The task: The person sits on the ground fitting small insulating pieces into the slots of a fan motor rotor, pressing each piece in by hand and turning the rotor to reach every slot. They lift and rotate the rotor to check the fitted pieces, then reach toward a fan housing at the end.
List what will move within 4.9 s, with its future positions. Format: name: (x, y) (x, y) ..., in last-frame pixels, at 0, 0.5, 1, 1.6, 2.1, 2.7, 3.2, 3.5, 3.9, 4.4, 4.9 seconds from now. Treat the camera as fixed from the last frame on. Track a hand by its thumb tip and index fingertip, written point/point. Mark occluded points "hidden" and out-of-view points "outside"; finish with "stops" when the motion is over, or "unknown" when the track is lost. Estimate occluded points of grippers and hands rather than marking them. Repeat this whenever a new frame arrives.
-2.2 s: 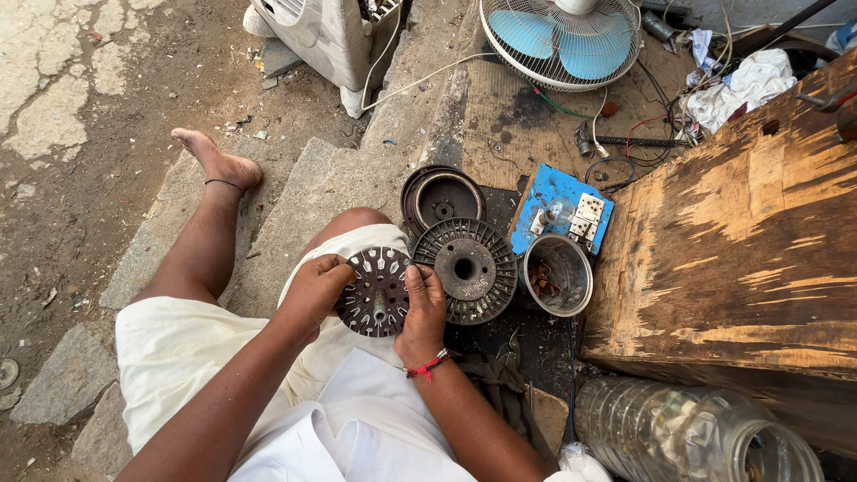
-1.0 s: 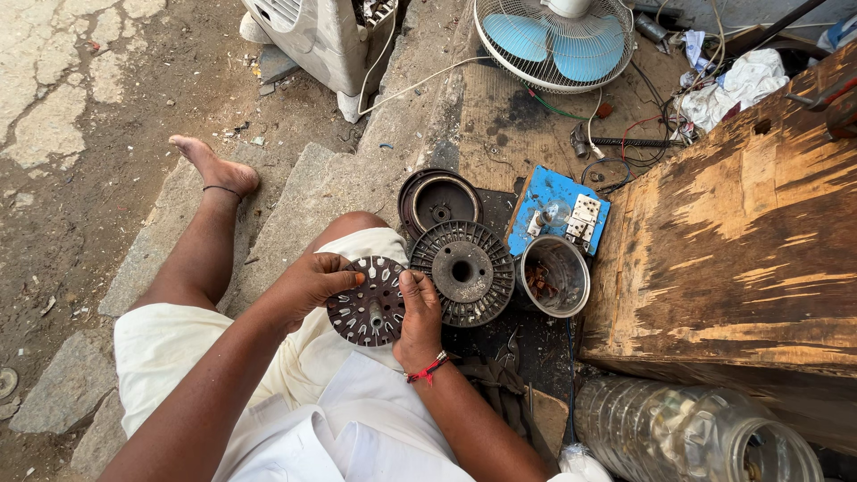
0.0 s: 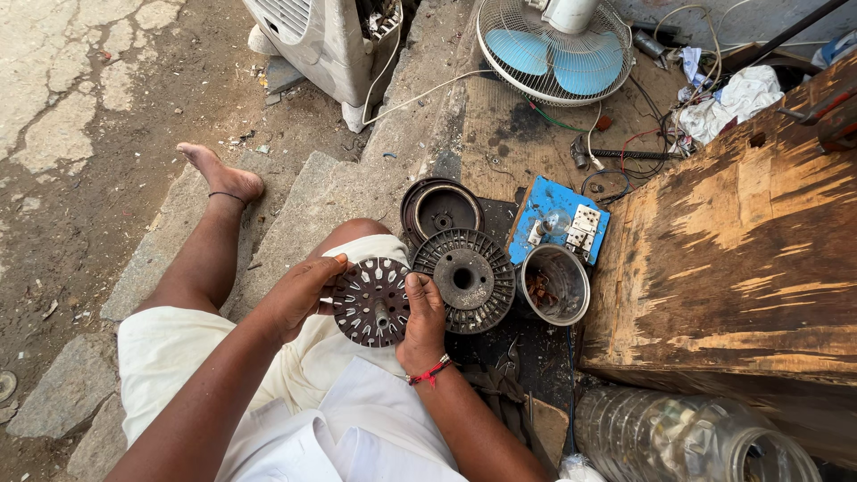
dark slotted motor rotor disc with shaft: (375, 303) (373, 302) (370, 306) (369, 311) (366, 310) (366, 311) (366, 312) (364, 313) stops
left hand: (343, 256)/(358, 274) (363, 279)/(368, 270) (367, 275)/(366, 275) (369, 286)/(368, 287) (368, 268)/(367, 274) (376, 285)/(375, 284) (377, 285)/(375, 284) (375, 282)/(372, 280) (377, 294)/(373, 288) (370, 283)/(370, 285) (367, 278)/(367, 286)
right hand: (415, 277)/(405, 278) (413, 276)/(404, 279) (410, 279)/(400, 281) (407, 284)/(399, 286) (403, 281)/(394, 284) (403, 282)/(394, 285) (403, 282)/(394, 284) (400, 282)/(390, 284) (394, 285)/(386, 288) (383, 296)/(386, 285) (381, 299)/(380, 286)

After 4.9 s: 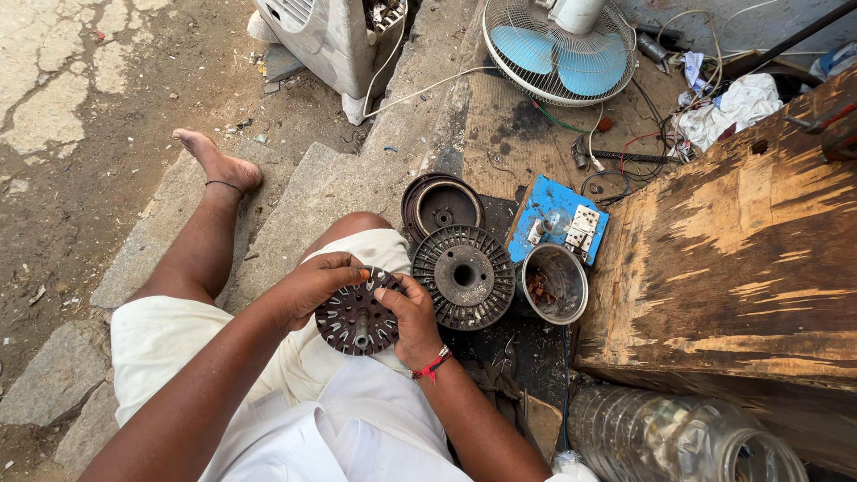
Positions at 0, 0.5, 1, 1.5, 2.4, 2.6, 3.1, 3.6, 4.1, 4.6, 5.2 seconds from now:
dark slotted motor rotor disc with shaft: (360, 311) (357, 304) (352, 303) (351, 302) (365, 284) (392, 282) (468, 274) stops
left hand: (368, 272)/(368, 279) (359, 258)/(360, 270) (351, 254)/(355, 268) (350, 255)/(353, 267) (339, 246)/(349, 251) (363, 245)/(373, 253) (442, 237)/(451, 251) (445, 271)/(444, 291) (447, 310)/(453, 326) (454, 314)/(459, 331) (455, 319)/(459, 334)
right hand: (381, 293)/(380, 280) (396, 277)/(382, 275) (379, 288)/(377, 281) (378, 287)/(375, 277) (421, 278)/(400, 274) (447, 280)/(432, 272) (520, 276)/(504, 269) (518, 263)/(505, 262) (493, 233)/(481, 239) (484, 228)/(473, 234) (479, 232)/(471, 235)

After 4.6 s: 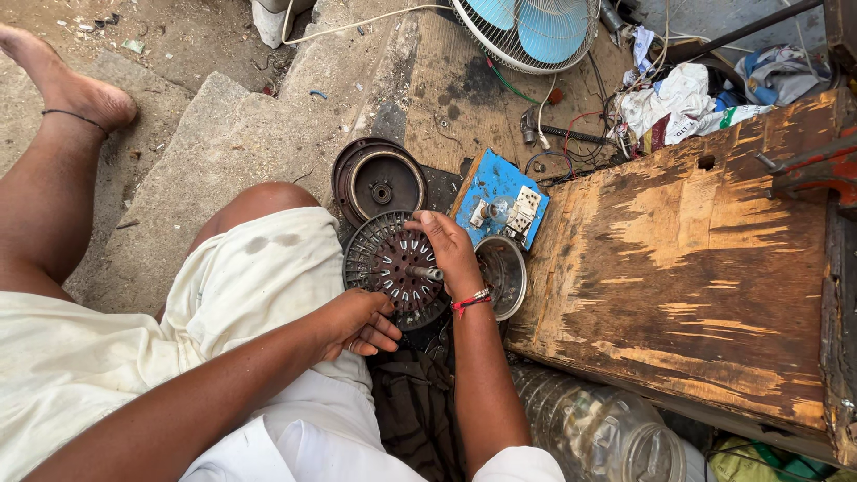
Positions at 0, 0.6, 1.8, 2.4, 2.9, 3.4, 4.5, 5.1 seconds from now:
left hand: (389, 303)/(393, 318) (389, 307)/(392, 321) (384, 313)/(388, 321) (238, 252)/(254, 250) (309, 210)/(311, 192) (295, 222)/(305, 214) (267, 222)/(279, 217) (314, 248)/(327, 241)
right hand: (428, 214)/(414, 214) (423, 219)/(412, 216) (447, 218)/(432, 207) (510, 204)/(503, 194) (417, 174)/(422, 171) (426, 234)/(432, 222) (439, 226)/(438, 226) (442, 159)/(447, 154)

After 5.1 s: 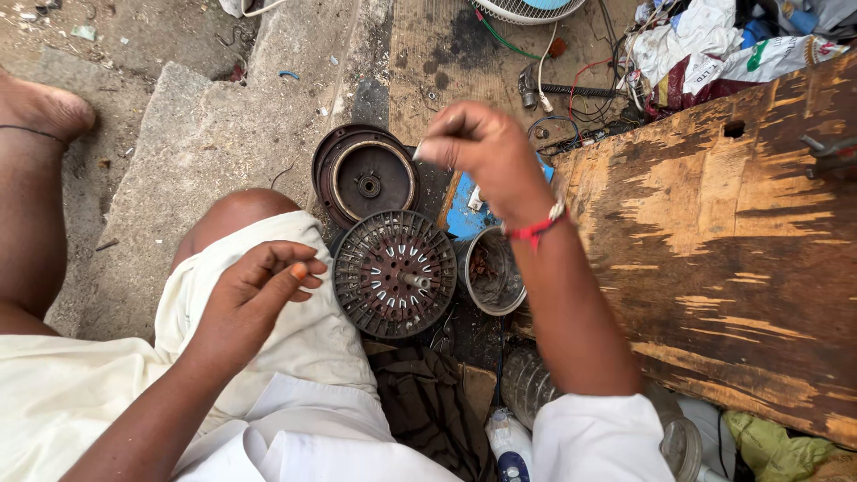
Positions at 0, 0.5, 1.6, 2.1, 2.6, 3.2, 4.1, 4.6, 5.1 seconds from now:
small translucent insulating piece: (418, 153) (260, 344) hidden hidden hidden (272, 320) (291, 306) (296, 310) (321, 329)
left hand: (296, 268)/(311, 255) (251, 350)/(258, 342) unknown
right hand: (427, 154)/(432, 149) (274, 352)/(272, 347) unknown

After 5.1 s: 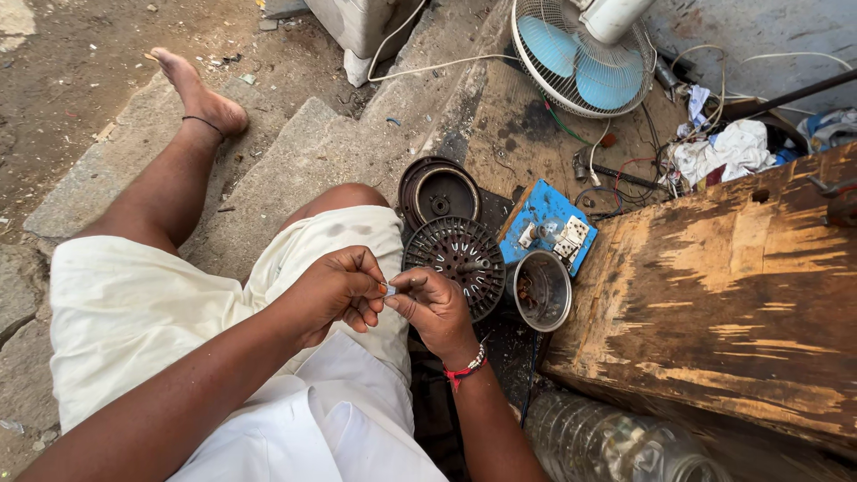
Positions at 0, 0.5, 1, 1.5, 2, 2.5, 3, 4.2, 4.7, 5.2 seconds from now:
small translucent insulating piece: (390, 289) (400, 298) (409, 309) (410, 317) (454, 252) hidden hidden hidden hidden (463, 260)
left hand: (377, 287)/(377, 282) (393, 309)/(392, 300) (400, 318)/(397, 309) (401, 325)/(399, 313) (366, 288)/(368, 273) (291, 281)/(293, 272) (284, 280)/(288, 272) (282, 283)/(287, 278) (286, 286)/(290, 290) (283, 283)/(290, 292)
right hand: (391, 301)/(394, 286) (410, 305)/(410, 293) (408, 316)/(416, 303) (410, 327)/(414, 312) (457, 255)/(463, 247) (465, 259)/(470, 255) (467, 262)/(471, 258) (468, 264)/(472, 257) (467, 263)/(472, 261) (464, 255)/(471, 255)

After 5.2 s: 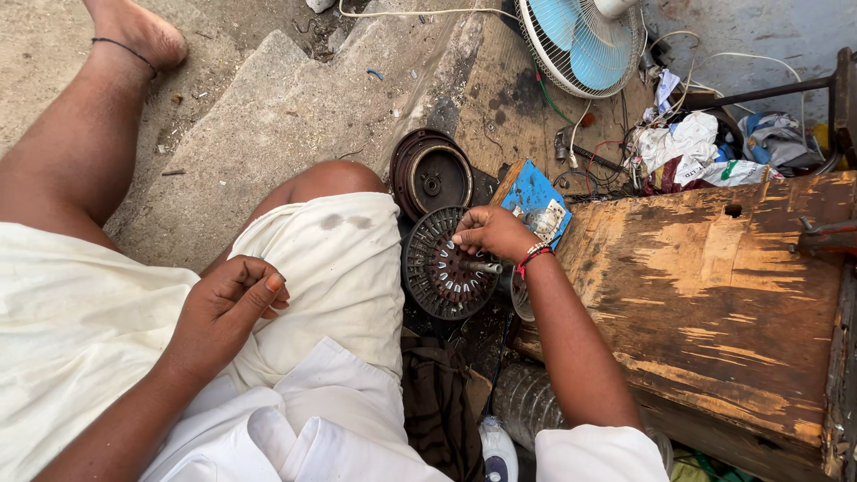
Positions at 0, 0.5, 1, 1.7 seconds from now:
left hand: (273, 282)/(279, 288) (278, 285)/(285, 292) (269, 285)/(279, 293) outside
right hand: (453, 239)/(459, 238) (445, 242)/(453, 239) (446, 242)/(454, 236) outside

